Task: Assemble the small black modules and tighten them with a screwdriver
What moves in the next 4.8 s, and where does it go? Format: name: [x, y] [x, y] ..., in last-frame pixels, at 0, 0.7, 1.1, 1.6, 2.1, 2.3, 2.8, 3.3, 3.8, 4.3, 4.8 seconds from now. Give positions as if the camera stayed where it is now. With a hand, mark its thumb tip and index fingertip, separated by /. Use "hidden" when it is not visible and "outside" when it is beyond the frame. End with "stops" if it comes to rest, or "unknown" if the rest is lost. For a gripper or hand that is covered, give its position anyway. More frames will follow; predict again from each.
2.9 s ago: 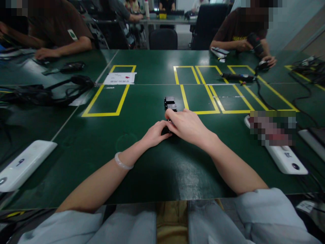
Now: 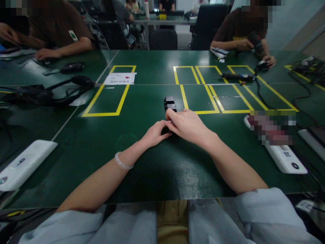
right hand: [168, 122]/[169, 120] [170, 120]/[169, 119] [168, 120]/[170, 120] [170, 120]/[169, 119] [170, 119]/[169, 119] [169, 120]/[169, 119] [168, 120]/[169, 119] [169, 118]/[171, 117] [172, 115]/[172, 115] stops

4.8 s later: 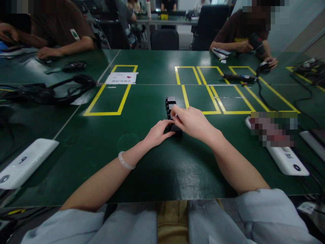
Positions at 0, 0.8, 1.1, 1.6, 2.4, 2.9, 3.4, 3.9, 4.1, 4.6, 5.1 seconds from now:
small screwdriver: [175, 115] [175, 115] [175, 117] [174, 117] [168, 123] [164, 129] [175, 113] [175, 113] [175, 113] [171, 114] [171, 114]
right hand: [174, 116]/[174, 117] [174, 116]/[174, 116] [176, 117]/[173, 116] [176, 117]/[172, 116] [167, 125]/[167, 125] [164, 127]/[164, 127] [176, 111]/[175, 110] [174, 110]/[173, 109] [174, 110]/[174, 109] [172, 111]/[172, 109] [172, 113]/[171, 111]

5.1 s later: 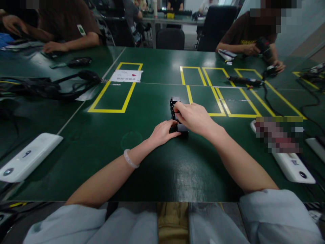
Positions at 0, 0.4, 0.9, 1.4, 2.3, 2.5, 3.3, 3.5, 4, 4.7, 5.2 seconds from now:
small screwdriver: [177, 114] [177, 114] [179, 115] [179, 115] [180, 115] [179, 116] [193, 114] [193, 114] [191, 116] stops
right hand: [178, 113]/[177, 112] [178, 114]/[178, 111] [180, 115]/[177, 112] [179, 115]/[178, 112] [179, 114]/[178, 112] [179, 113]/[179, 112] [195, 104]/[192, 103] [194, 105]/[191, 104] [190, 108]/[191, 108] [191, 110]/[189, 110] [191, 111]/[189, 108]

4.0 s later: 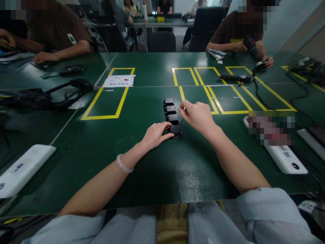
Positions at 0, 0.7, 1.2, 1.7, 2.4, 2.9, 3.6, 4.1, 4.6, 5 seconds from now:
right hand: [181, 109]/[183, 108] [182, 112]/[180, 111] [182, 112]/[180, 110] [182, 112]/[181, 109] [185, 111]/[183, 111] [184, 112]/[182, 112] [182, 116]/[181, 114] stops

